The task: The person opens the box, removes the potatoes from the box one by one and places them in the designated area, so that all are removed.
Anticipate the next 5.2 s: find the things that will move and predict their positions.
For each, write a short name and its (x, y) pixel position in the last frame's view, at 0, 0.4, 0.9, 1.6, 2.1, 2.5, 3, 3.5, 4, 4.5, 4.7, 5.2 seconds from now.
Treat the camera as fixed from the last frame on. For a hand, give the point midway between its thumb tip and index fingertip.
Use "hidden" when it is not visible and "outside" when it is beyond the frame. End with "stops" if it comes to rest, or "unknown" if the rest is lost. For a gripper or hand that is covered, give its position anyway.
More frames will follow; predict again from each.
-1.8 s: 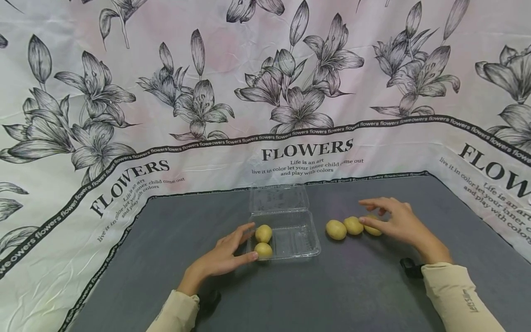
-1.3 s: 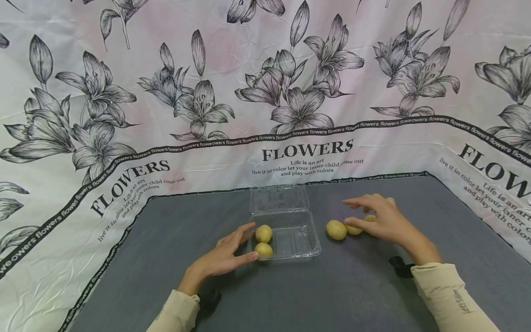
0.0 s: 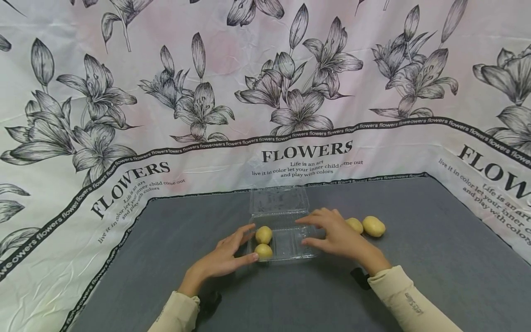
right hand: (302, 233) (290, 236) (282, 240) (276, 244) (274, 242) (272, 243) (269, 247) (266, 247) stops

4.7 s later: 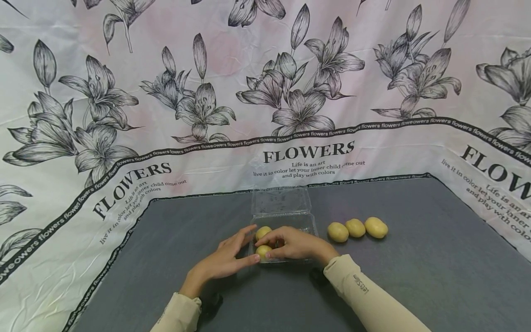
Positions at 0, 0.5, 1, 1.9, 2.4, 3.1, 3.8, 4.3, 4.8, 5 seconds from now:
small yellow potato: (265, 253) (265, 252) (267, 250) (278, 247) (283, 245) (288, 242) (299, 236) (310, 235) (320, 236) (325, 236)
right hand: (264, 250) (265, 250) (267, 247) (278, 243) (284, 241) (288, 239) (300, 233) (311, 231) (322, 231) (327, 232)

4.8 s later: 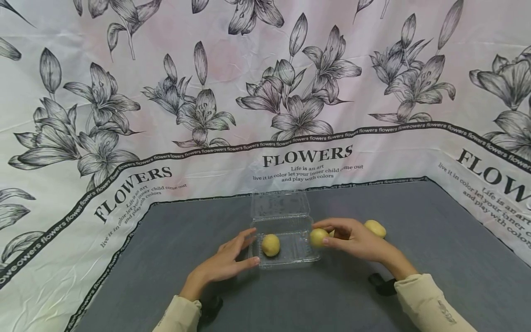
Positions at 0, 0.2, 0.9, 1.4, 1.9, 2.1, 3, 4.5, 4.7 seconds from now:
small yellow potato: (319, 238) (324, 238) (340, 243) (346, 245) (349, 247) (349, 248) (349, 249) (347, 253) (347, 255)
right hand: (321, 233) (326, 235) (341, 238) (346, 242) (348, 244) (348, 245) (349, 245) (350, 249) (350, 250)

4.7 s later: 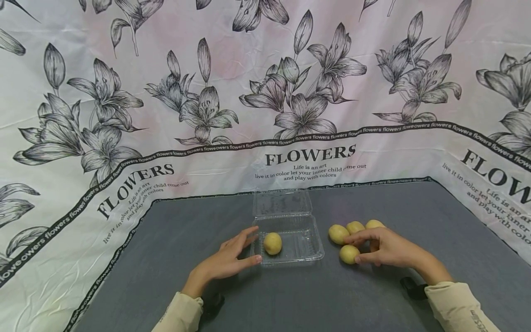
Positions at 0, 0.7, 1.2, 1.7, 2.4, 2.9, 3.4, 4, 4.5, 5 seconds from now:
right hand: (353, 249) (353, 251) (354, 252) (353, 248) (344, 234) (335, 233) (325, 232) (312, 233) (304, 236) (298, 237)

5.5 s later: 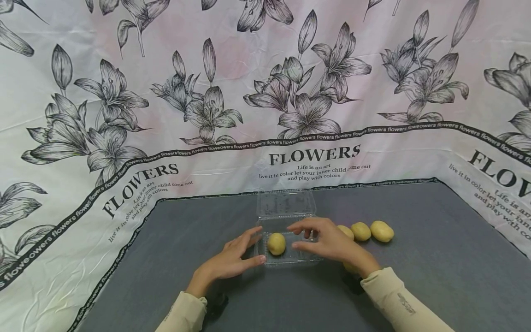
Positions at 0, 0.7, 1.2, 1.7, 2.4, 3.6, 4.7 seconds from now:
right hand: (294, 237) (288, 235) (282, 235) (279, 236) (275, 238) (274, 243) (273, 243)

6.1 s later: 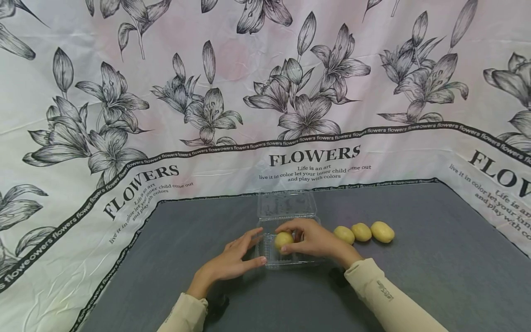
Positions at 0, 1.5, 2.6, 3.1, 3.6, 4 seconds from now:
small yellow potato: (285, 242) (295, 238) (303, 235) (307, 233) (310, 232) (317, 232)
right hand: (283, 240) (294, 236) (302, 232) (306, 232) (309, 230) (314, 229)

